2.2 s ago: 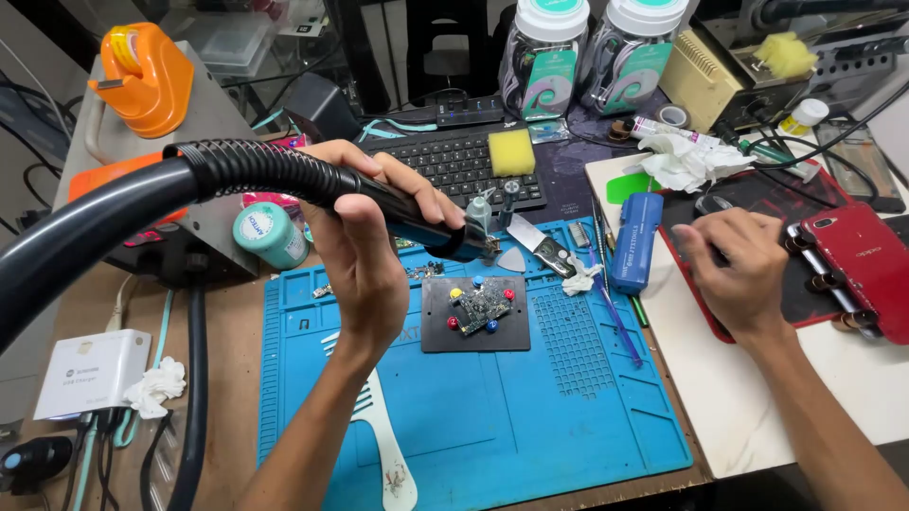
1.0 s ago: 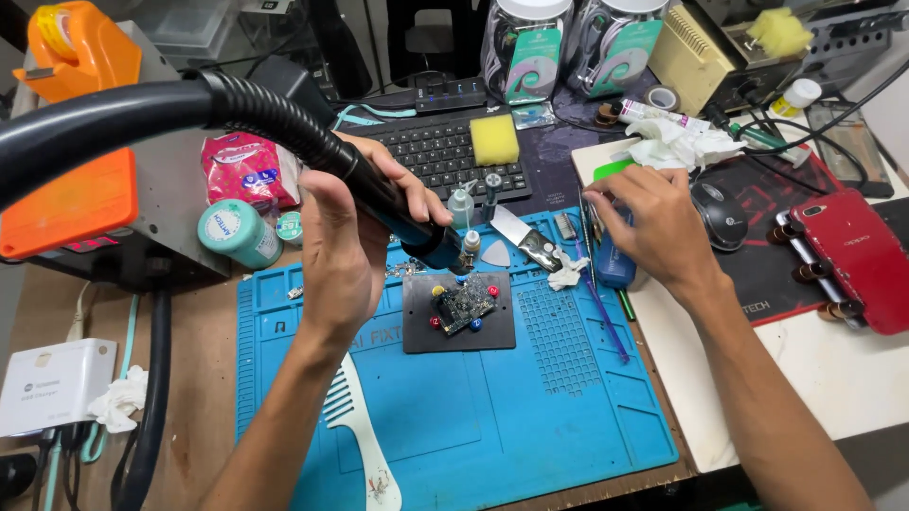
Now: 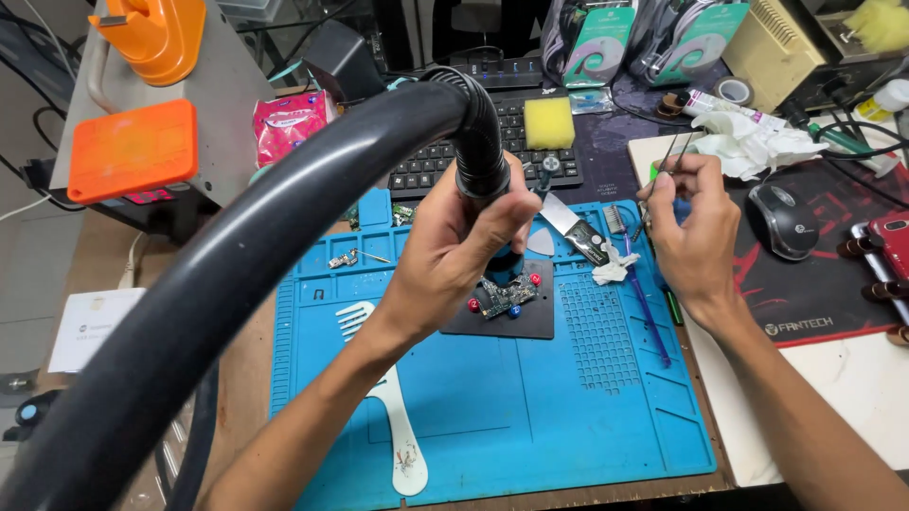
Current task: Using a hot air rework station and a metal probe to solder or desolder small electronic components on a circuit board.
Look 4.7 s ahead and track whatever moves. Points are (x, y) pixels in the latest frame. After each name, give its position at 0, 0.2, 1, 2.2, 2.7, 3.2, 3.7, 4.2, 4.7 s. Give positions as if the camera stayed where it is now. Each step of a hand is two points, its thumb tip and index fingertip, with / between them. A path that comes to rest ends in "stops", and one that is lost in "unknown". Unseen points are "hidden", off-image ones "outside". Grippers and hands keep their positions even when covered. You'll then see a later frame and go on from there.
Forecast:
black hot air gun handpiece: (486, 192) (501, 196) (468, 177) (419, 198) (428, 207) (421, 210) (437, 215) (447, 226) (454, 229)
black metal tweezers: (663, 177) (670, 182) (617, 278) (580, 249) (578, 243) (578, 238) (572, 241) (567, 248) (574, 250)
left hand: (527, 203)/(523, 205) (543, 208)/(535, 220) (472, 179)/(509, 181) (488, 160)/(463, 201) (504, 185)/(464, 250) (497, 184)/(457, 255) (506, 189)/(468, 255) (516, 203)/(475, 261) (522, 205)/(481, 264)
right hand: (663, 176)/(668, 171) (680, 170)/(716, 134) (576, 269)/(569, 244) (561, 264)/(558, 240) (561, 255)/(553, 240) (561, 251)/(557, 235) (558, 251)/(552, 240) (552, 260)/(543, 249) (555, 262)/(548, 250)

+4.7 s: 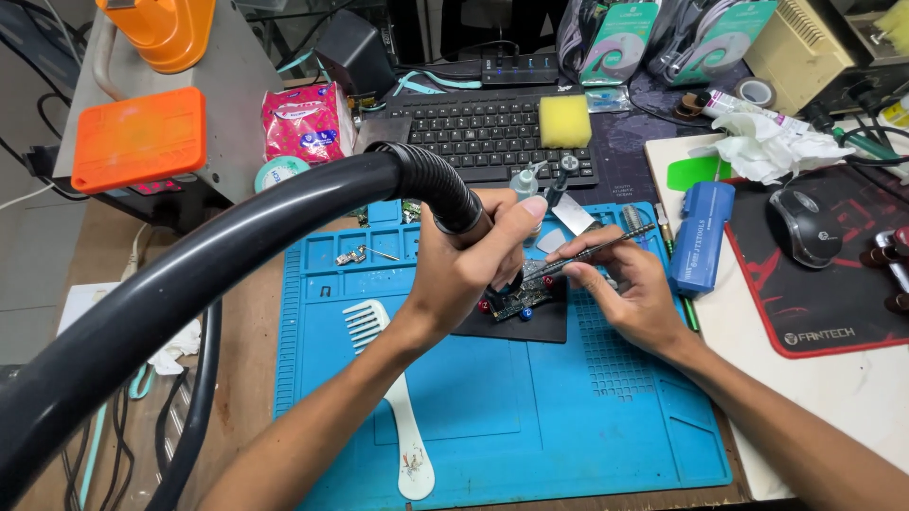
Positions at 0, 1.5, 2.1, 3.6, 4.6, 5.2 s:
right hand: (569, 264)/(562, 252) (555, 272)/(544, 258) stops

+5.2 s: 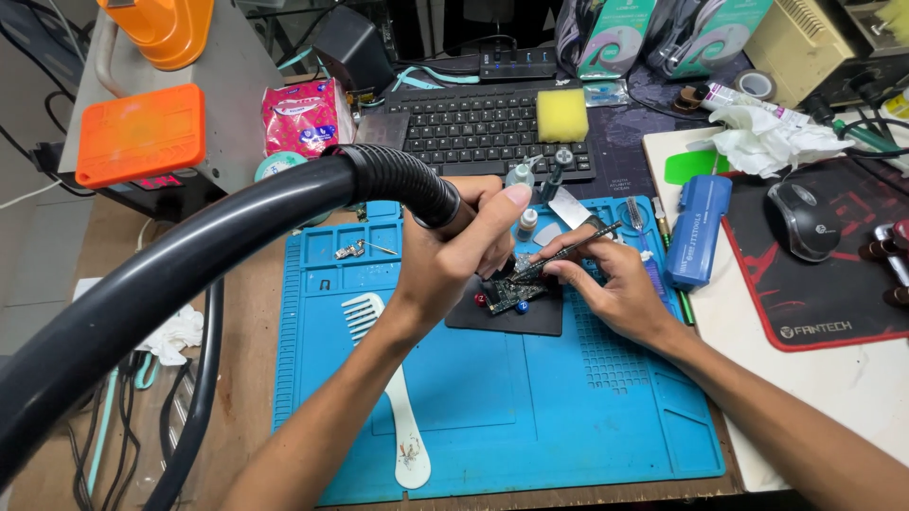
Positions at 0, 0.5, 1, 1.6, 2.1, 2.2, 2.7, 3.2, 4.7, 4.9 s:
black hot air gun handpiece: (453, 219) (440, 232) (428, 243) (449, 214) (444, 215) (426, 208) (300, 218) (287, 296) (434, 214) (430, 219)
black metal tweezers: (568, 250) (569, 249) (567, 249) (570, 248) (610, 224) (598, 228) (558, 271) (549, 271) (578, 202) (578, 212)
black holder plate with clamped circuit board: (506, 297) (506, 297) (506, 297) (506, 297) (506, 297) (506, 297) (502, 289) (494, 290) (482, 277) (482, 277)
left hand: (526, 193)/(484, 259) (513, 205)/(472, 272) (501, 212)/(467, 282) (526, 194)/(482, 261) (519, 195)/(473, 259) (506, 188)/(461, 251) (382, 176)/(350, 262) (349, 248)/(335, 325) (505, 190)/(455, 246) (498, 197)/(450, 254)
right hand: (547, 262)/(536, 251) (547, 262)/(538, 251) (546, 262)/(536, 251) (546, 261)/(537, 249) (588, 238)/(570, 241) (596, 247)/(585, 261) (548, 331)/(570, 296) (533, 331)/(554, 291) (586, 196)/(555, 196) (560, 217)/(555, 198)

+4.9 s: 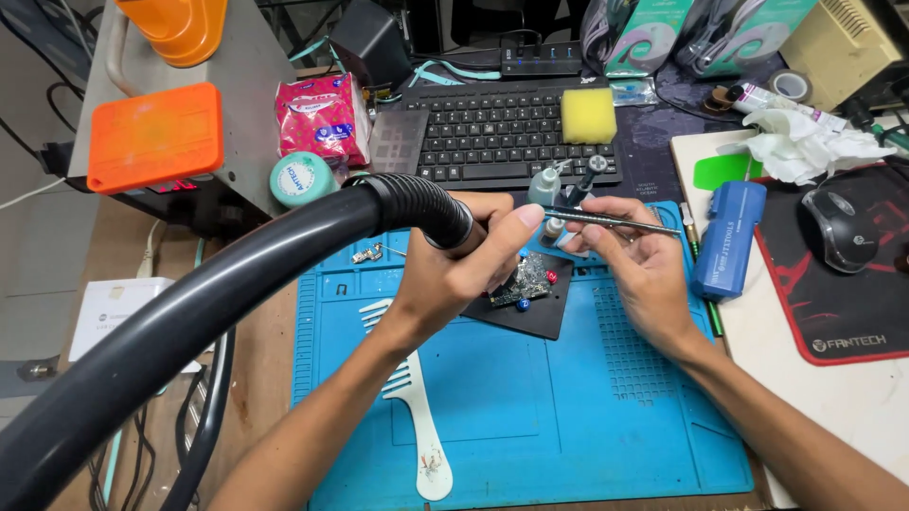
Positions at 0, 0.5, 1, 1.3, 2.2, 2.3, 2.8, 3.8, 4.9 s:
black metal tweezers: (608, 221) (613, 235) (604, 248) (604, 249) (593, 252) (592, 252) (593, 251) (586, 256) (584, 259)
left hand: (540, 214)/(486, 272) (545, 220)/(488, 276) (542, 219)/(488, 277) (540, 216)/(491, 279) (537, 212)/(492, 276) (534, 210)/(491, 277) (526, 202)/(493, 271) (536, 213)/(496, 279) (533, 212)/(496, 278)
right hand: (589, 227)/(583, 206) (598, 240)/(589, 225) (591, 254)/(586, 242) (593, 254)/(586, 243) (583, 259)/(575, 251) (584, 259)/(574, 250) (583, 259)/(573, 251) (574, 264)/(564, 255) (569, 267)/(559, 258)

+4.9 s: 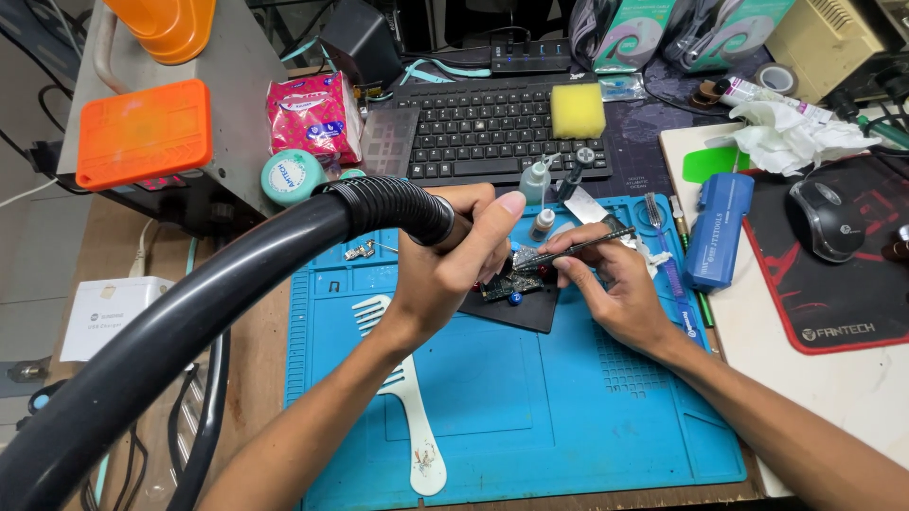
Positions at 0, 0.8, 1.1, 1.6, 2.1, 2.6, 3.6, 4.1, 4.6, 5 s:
black hot air gun handpiece: (452, 231) (447, 229) (444, 226) (434, 219) (449, 226) (449, 227) (434, 218) (275, 191) (209, 205) (193, 207)
black metal tweezers: (575, 250) (573, 251) (572, 250) (570, 253) (571, 252) (571, 252) (577, 248) (516, 260) (417, 257) (407, 257)
left hand: (519, 199)/(484, 265) (516, 193)/(480, 265) (514, 193)/(478, 262) (506, 186)/(470, 260) (520, 198)/(481, 263) (518, 196)/(479, 263) (509, 190)/(468, 259) (380, 198)/(305, 230) (304, 245)/(254, 254) (287, 253)/(227, 252)
right hand: (561, 258)/(551, 249) (561, 259)/(551, 250) (560, 259)/(550, 251) (560, 259)/(550, 253) (560, 260)/(550, 253) (560, 260)/(551, 253) (565, 254)/(558, 247) (503, 269)/(495, 262) (402, 272)/(394, 262) (394, 273)/(389, 264)

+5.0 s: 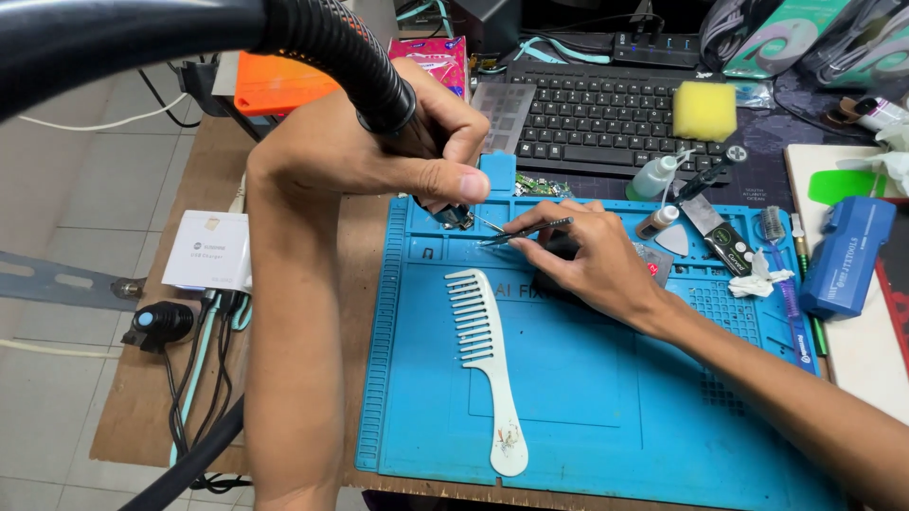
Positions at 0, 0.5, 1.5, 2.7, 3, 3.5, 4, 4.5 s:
black hot air gun handpiece: (408, 135) (508, 148) (621, 180) (614, 179) (615, 179) (622, 184) (624, 183) (631, 192)
black metal tweezers: (528, 231) (700, 210) (709, 247) (698, 249) stops
left hand: (492, 197)/(422, 188) (607, 220)/(507, 187) (713, 177)/(639, 235) (707, 172)/(636, 230) (709, 173)/(638, 232) (718, 177)/(645, 234) (721, 175)/(646, 233) (725, 184)/(649, 237)
right hand: (512, 246)/(507, 236) (679, 217)/(669, 208) (694, 254)/(686, 243) (682, 257)/(673, 244) stops

